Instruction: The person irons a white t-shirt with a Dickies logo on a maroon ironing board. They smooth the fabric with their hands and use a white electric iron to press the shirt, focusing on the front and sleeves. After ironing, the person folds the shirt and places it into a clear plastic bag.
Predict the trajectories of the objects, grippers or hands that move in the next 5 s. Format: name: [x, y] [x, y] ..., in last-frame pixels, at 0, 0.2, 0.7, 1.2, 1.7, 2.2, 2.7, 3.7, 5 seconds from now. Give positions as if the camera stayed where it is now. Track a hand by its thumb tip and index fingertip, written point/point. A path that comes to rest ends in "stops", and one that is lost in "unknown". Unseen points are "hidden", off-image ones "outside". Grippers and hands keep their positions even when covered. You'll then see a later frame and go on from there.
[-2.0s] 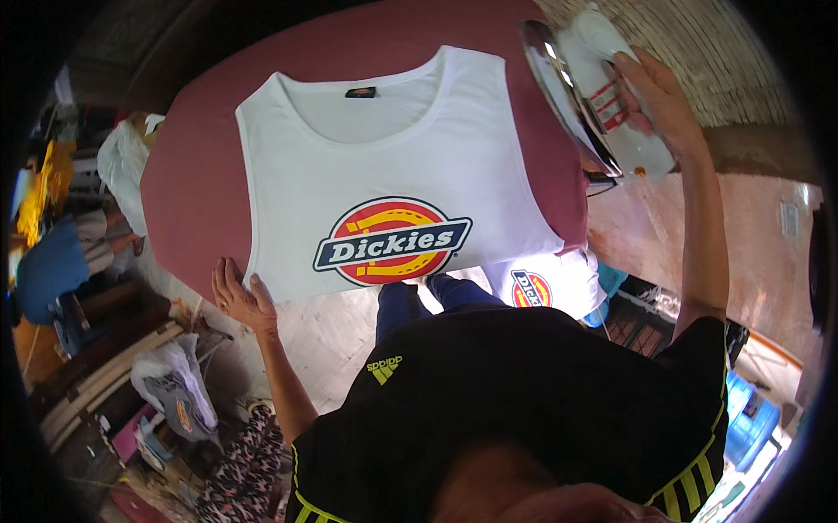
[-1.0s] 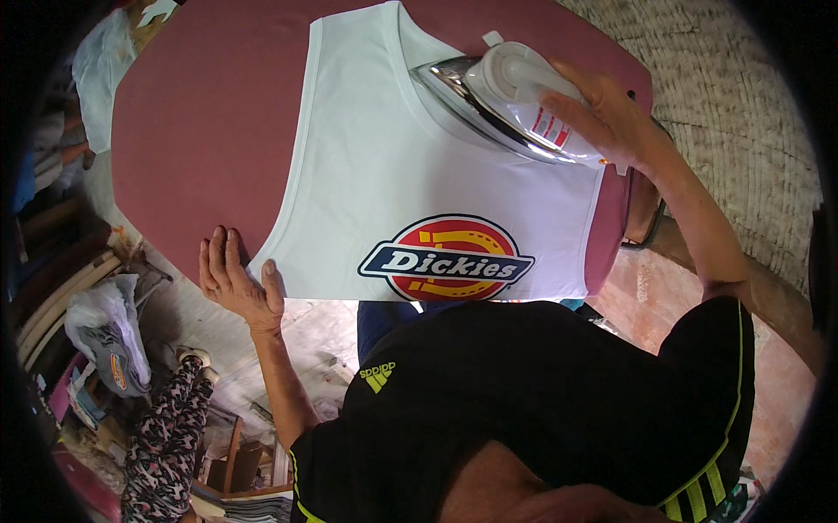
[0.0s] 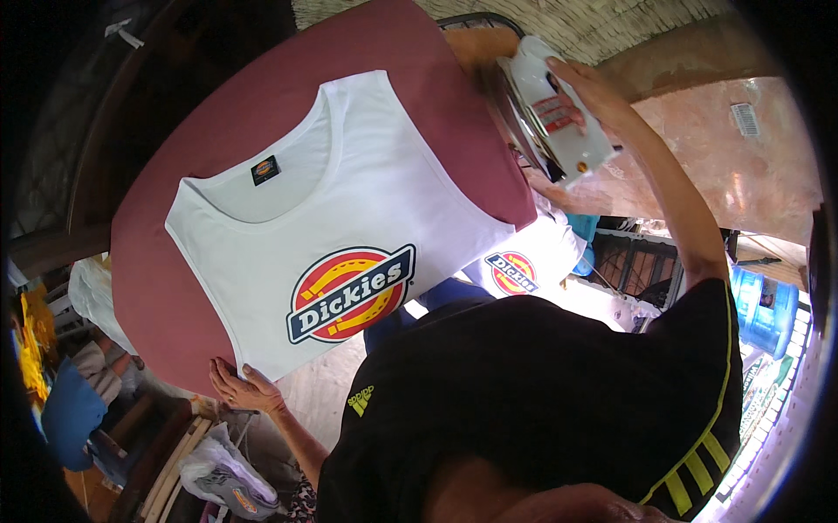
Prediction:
white electric iron: [550, 112] [519, 88] [521, 113] hidden hidden hidden [535, 92] stops
white Dickies tank top: [327, 235] [327, 235] [327, 235] [326, 241] [339, 260] [496, 405] [528, 333] [501, 249] [501, 253]
left hand: [245, 366]/[216, 360] [244, 367]/[215, 361] [242, 366]/[217, 363] [273, 369]/[260, 364] [278, 400]/[276, 394] [290, 507]/[277, 507] [470, 267]/[475, 258] [410, 249]/[405, 242] [457, 267]/[451, 267]
right hand: [547, 59]/[554, 82] [519, 44]/[523, 59] [541, 45]/[559, 27] [477, 238]/[480, 215] [502, 255]/[496, 245] [637, 403]/[638, 391] [636, 340]/[640, 332] [541, 332]/[543, 330] [512, 182]/[523, 167]

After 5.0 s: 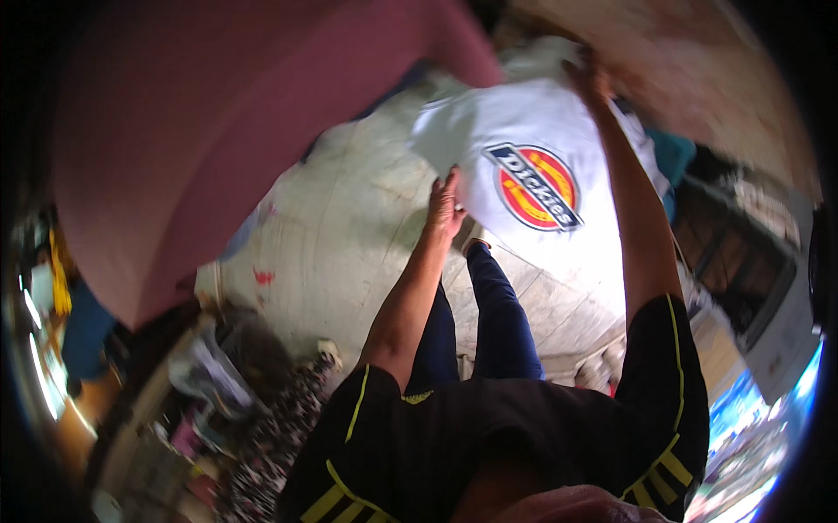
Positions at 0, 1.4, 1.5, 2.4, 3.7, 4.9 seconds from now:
large clear plastic bag: hidden [90, 287] [90, 287] [94, 237] [99, 218] [117, 210]
left hand: [453, 170]/[454, 171] [220, 300]/[222, 294] [219, 298]/[221, 292] [121, 208]/[123, 203] [123, 223]/[116, 209] [126, 208]/[117, 197]
right hand: [560, 61]/[580, 43] [190, 309]/[189, 303] [193, 306]/[193, 301] [105, 230]/[103, 222] [102, 186]/[103, 172] [114, 206]/[112, 195]

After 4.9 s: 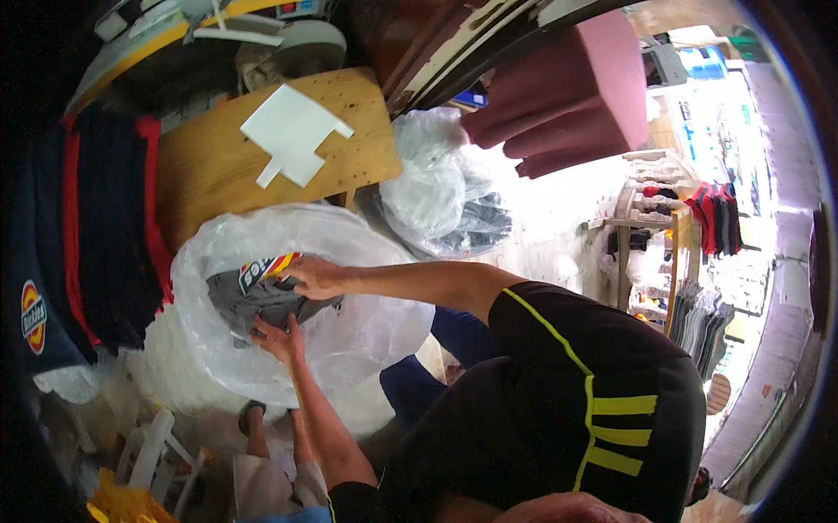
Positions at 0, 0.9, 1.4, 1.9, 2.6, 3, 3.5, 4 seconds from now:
left hand: [291, 314]/[252, 313] [287, 304]/[267, 286] [279, 301]/[268, 299] [219, 293]/[210, 290] [226, 290]/[217, 287] [242, 299]/[223, 286] [235, 302]/[233, 292] [235, 304]/[232, 296]
right hand: [298, 291]/[278, 277] [276, 265]/[271, 261] [236, 246]/[232, 237] [233, 251]/[228, 247] [235, 262]/[233, 258] [250, 265]/[245, 265] [198, 245]/[186, 229] [222, 247]/[221, 244]

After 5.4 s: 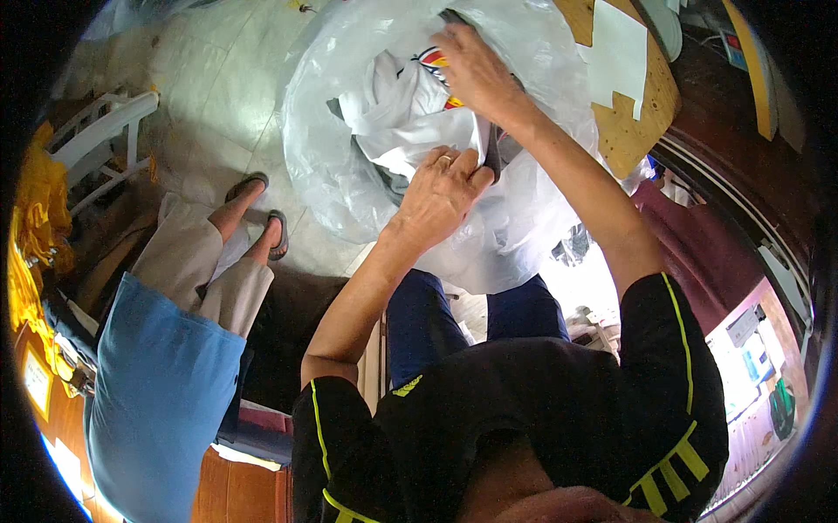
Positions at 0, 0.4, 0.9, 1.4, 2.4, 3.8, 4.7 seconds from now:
grey Dickies shirt: [498, 150] [486, 147] [464, 165] [478, 162] [482, 157] [476, 162] [474, 157]
bunch of white Dickies shirts: [412, 111] [412, 101] [410, 102] [412, 98] [420, 94] [413, 99] [413, 99]
left hand: [474, 190]/[478, 179] [459, 160]/[462, 148] [436, 152]/[441, 134] [455, 140]/[459, 135] [460, 136]/[464, 130] [443, 129]/[451, 121] [441, 125]/[449, 95]
right hand: [446, 67]/[437, 46] [459, 35]/[457, 28] [482, 115]/[481, 110] [465, 65]/[456, 54] [441, 44]/[464, 30] [457, 57]/[459, 45] [469, 64]/[464, 57]

